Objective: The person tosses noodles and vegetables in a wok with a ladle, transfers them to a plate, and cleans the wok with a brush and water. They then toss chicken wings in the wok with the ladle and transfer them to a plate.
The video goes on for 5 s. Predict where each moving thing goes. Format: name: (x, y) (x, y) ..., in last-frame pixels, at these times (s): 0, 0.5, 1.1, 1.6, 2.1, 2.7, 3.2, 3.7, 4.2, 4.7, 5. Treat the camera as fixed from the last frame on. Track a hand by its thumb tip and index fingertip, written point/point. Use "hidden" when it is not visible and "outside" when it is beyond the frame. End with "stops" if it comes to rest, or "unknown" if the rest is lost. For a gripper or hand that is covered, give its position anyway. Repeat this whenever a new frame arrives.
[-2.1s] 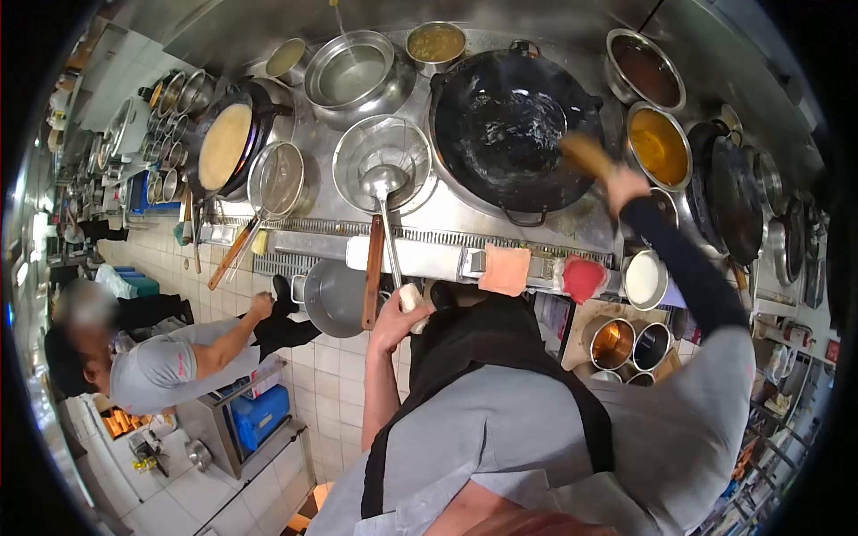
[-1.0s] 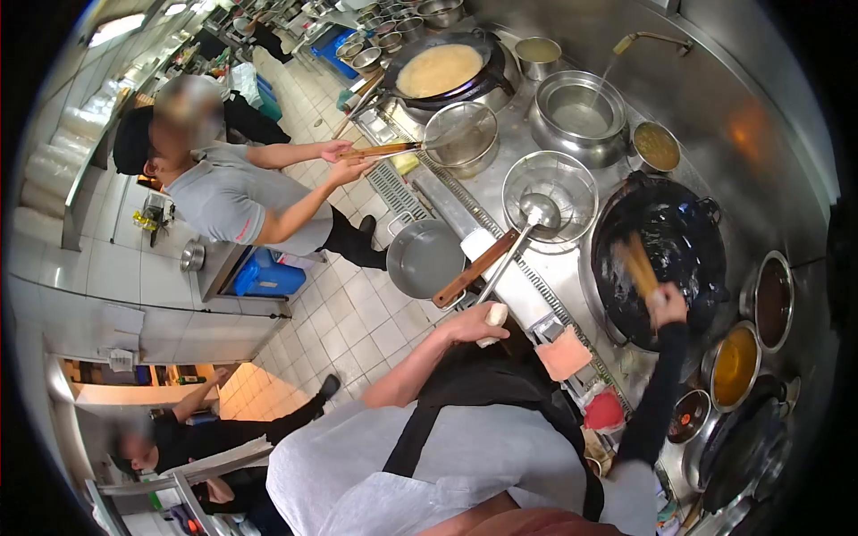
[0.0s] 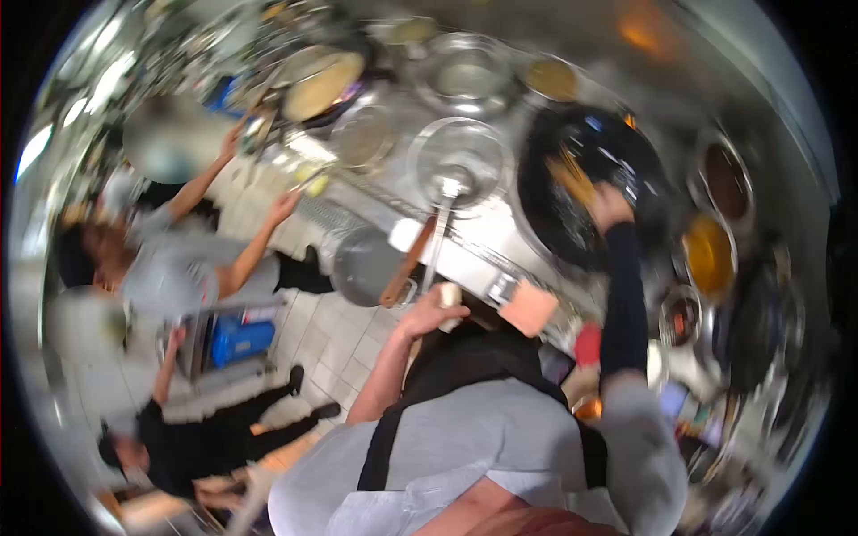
large black wok: (594, 188) (594, 188) (594, 188) (594, 188) (594, 188) (594, 188) (589, 181) (591, 184) (572, 207) (602, 208) (633, 221)
bamboo wok brush: (576, 181) (585, 163) (565, 184) (585, 200) (579, 197) (596, 250) (580, 227) (558, 223) (642, 320) (620, 327) (617, 304)
small white cloth: (449, 300) (456, 309) (458, 308) (463, 303) (464, 304) (561, 279) (526, 236) (531, 249) (504, 255) (553, 237) (586, 273)
left hand: (467, 312)/(451, 298) (469, 317)/(463, 305) (471, 316)/(464, 298) (475, 313)/(469, 297) (477, 314)/(470, 296) (554, 250)/(564, 276) (543, 238)/(537, 244) (549, 253)/(545, 255) (514, 264)/(512, 265) (551, 250)/(540, 237) (577, 282)/(568, 258)
right hand: (590, 194)/(593, 192) (596, 183)/(601, 184) (571, 216)/(579, 209) (586, 229)/(591, 229) (582, 228)/(587, 226) (608, 283)/(610, 279) (594, 259)/(599, 243) (578, 250)/(584, 238) (634, 369)/(646, 355) (627, 333)/(617, 329) (623, 296)/(616, 297)

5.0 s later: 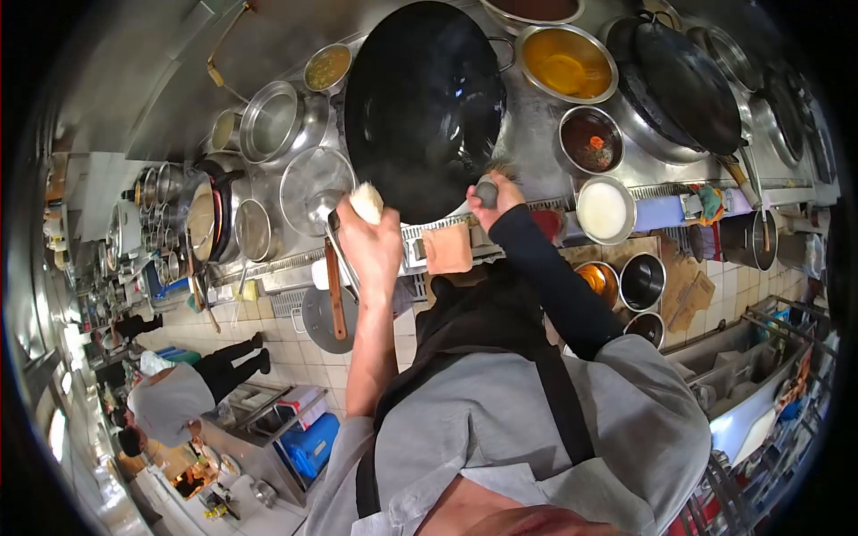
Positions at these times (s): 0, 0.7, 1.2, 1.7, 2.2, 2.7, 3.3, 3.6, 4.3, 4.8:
large black wok: (425, 113) (414, 132) (405, 118) (405, 118) (405, 118) (405, 118) (406, 121) (409, 118) stops
bamboo wok brush: (493, 184) (564, 152) (423, 168) (385, 12) (444, 136) (416, 163) (430, 60) (400, 178) (441, 64) (504, 20)
small white cloth: (366, 202) (382, 215) (429, 227) (457, 238) (451, 248) stops
left hand: (385, 212)/(364, 201) (398, 213)/(394, 213) (421, 216)/(429, 220) (449, 235)/(429, 224) (453, 207)/(448, 195) (435, 207)/(432, 206) (435, 206)/(433, 203) (435, 208)/(433, 204) (437, 208)/(436, 203) (442, 207)/(439, 203)
right hand: (492, 173)/(487, 179) (581, 202)/(573, 176) (451, 182)/(459, 167) (391, 48)/(409, 23) (465, 135)/(464, 129) (441, 172)/(437, 152) (454, 88)/(455, 67) (437, 180)/(415, 161) (470, 103)/(470, 88) (511, 77)/(529, 45)

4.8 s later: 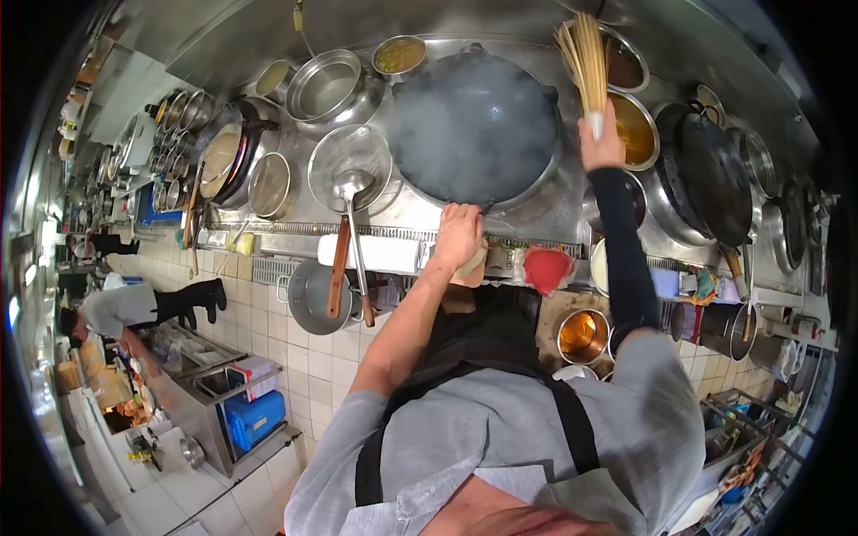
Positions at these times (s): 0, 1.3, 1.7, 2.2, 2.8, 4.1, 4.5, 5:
bamboo wok brush: (589, 74) (555, 235) stops
small white cloth: (472, 264) (472, 264) (472, 264) (472, 264) (472, 264) (472, 264) (469, 254) (456, 274)
small steel bowl: hidden (486, 533) (486, 533) (485, 534) outside (467, 139) (455, 109) (576, 235)
fried chicken wings: hidden outside outside outside outside hidden (477, 141) (477, 141)
left hand: (480, 218)/(478, 214) (467, 223)/(461, 216) (474, 212)/(471, 203) (468, 222)/(470, 197) (460, 228)/(466, 200) (473, 243)/(469, 206) (476, 263)/(456, 237) (459, 275)/(462, 270)
right hand: (582, 125)/(605, 103) (455, 414)/(463, 414) (443, 465)/(450, 466) outside outside (488, 144)/(478, 151) (483, 126)/(461, 127) (572, 275)/(585, 269)

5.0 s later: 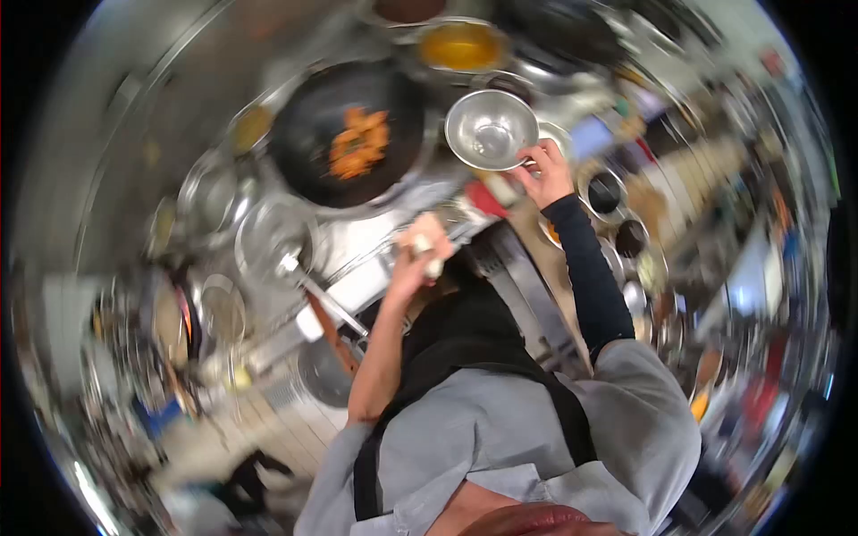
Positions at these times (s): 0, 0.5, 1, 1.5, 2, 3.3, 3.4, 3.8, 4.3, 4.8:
long steel ladle: (326, 299) (326, 299) (326, 299) (327, 295) (316, 286) (501, 50) (498, 46) (389, 125) (406, 160) (396, 174)
small white cloth: (426, 253) (447, 326) (433, 307) (343, 390) (307, 364) (377, 284) (373, 287) (368, 294) (360, 275) (374, 203)
small steel bowl: (491, 130) (668, 452) (649, 459) hidden hidden hidden hidden hidden hidden hidden
fried chicken wings: (359, 142) (359, 142) (359, 142) (359, 142) (359, 142) (359, 142) (359, 142) (359, 142) (355, 131) (348, 126)
left hand: (429, 249)/(428, 245) (458, 325)/(464, 329) (440, 309)/(447, 305) (341, 394)/(347, 381) (300, 362)/(308, 352) (367, 277)/(376, 271) (363, 278)/(371, 273) (353, 287)/(364, 279) (356, 263)/(361, 261) (381, 191)/(381, 197)
right hand: (515, 167)/(521, 155) (653, 443)/(648, 447) (540, 322)/(532, 324) (361, 334)/(368, 331) (343, 333)/(347, 330) (520, 114)/(522, 102) (515, 118)/(516, 106) (421, 183)/(422, 183) (461, 206)/(456, 189) (467, 211)/(459, 189)

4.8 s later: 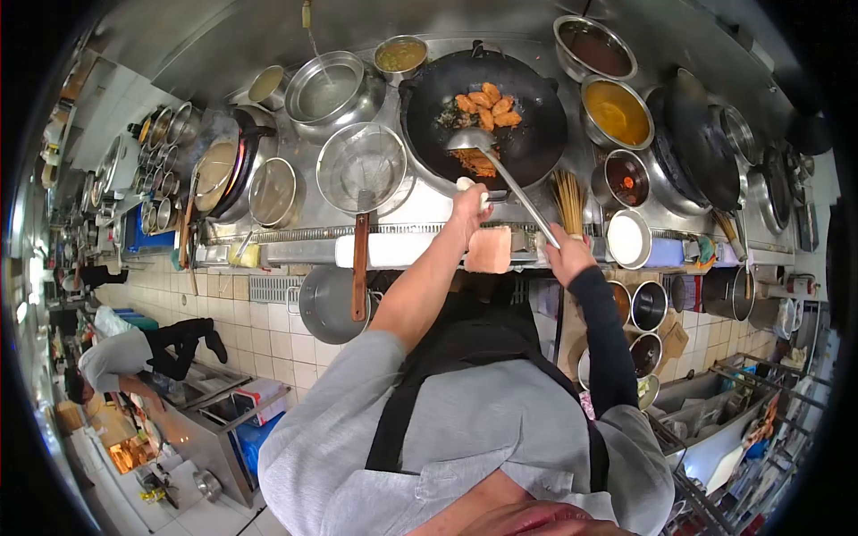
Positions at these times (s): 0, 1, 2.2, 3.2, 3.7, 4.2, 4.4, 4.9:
long steel ladle: (508, 181) (533, 179) (518, 175) (531, 173) (552, 195) (560, 138) (513, 125) (520, 137)
small white cloth: (471, 190) (472, 214) (468, 190) (473, 213) (467, 191) (442, 268) (444, 265) (469, 206)
fried chicken wings: (485, 113) (480, 124) (491, 130) (488, 125) (484, 123) (488, 118) (486, 119) (503, 145)
left hand: (486, 186)/(482, 190) (484, 213)/(484, 215) (482, 188)/(479, 190) (486, 211)/(486, 215) (480, 186)/(478, 191) (447, 255)/(457, 263) (448, 251)/(460, 259) (464, 184)/(476, 197)
right hand: (550, 250)/(554, 229) (569, 246)/(571, 224) (560, 242)/(561, 218) (570, 233)/(571, 221) (587, 280)/(589, 257) (554, 206)/(555, 205) (519, 185)/(520, 184) (533, 203)/(539, 193)

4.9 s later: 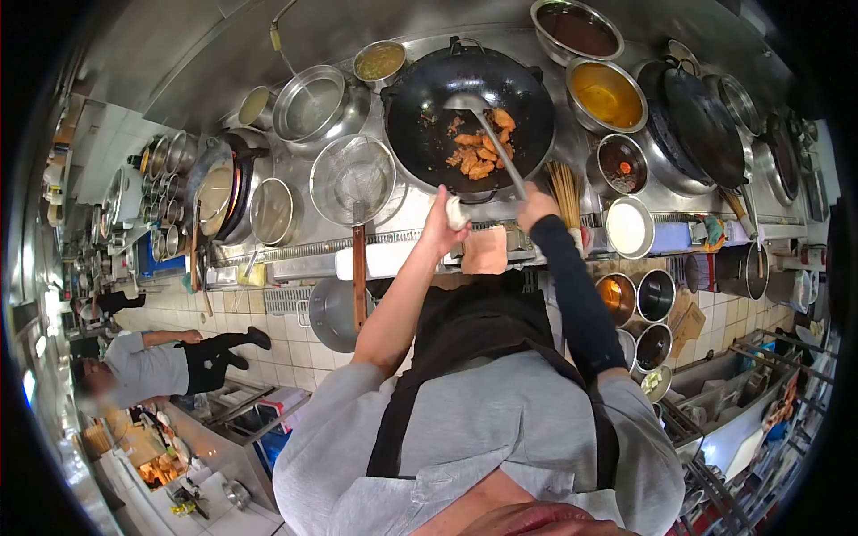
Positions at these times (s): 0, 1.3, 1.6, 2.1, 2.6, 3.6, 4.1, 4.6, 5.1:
large black wok: (468, 121) (465, 140) (463, 136) (464, 121) (465, 125) (465, 148) (462, 126) (462, 154) (461, 153)
long steel ladle: (493, 139) (501, 165) (529, 216) (519, 142) (477, 166) (519, 201) (534, 189) (513, 230) (518, 179)
small white cloth: (456, 212) (461, 240) (447, 208) (438, 267) (458, 200) (449, 211) (443, 198) (455, 224) (435, 229)
fried chicken wings: (483, 146) (459, 108) (453, 139) (461, 120) (458, 145) (451, 153) (456, 135) (449, 153) (436, 125)
left hand: (449, 190)/(462, 202) (475, 237)/(475, 237) (462, 201)/(461, 204) (443, 255)/(448, 263) (465, 182)/(468, 195) (462, 200)/(460, 204) (455, 194)/(455, 197) (470, 217)/(473, 220) (448, 229)/(449, 230)
right hand: (521, 201)/(528, 190) (546, 238)/(548, 217) (593, 291)/(592, 265) (523, 208)/(525, 208) (528, 222)/(524, 200) (581, 264)/(576, 244) (576, 265)/(578, 236) (582, 307)/(583, 278) (549, 266)/(547, 251)

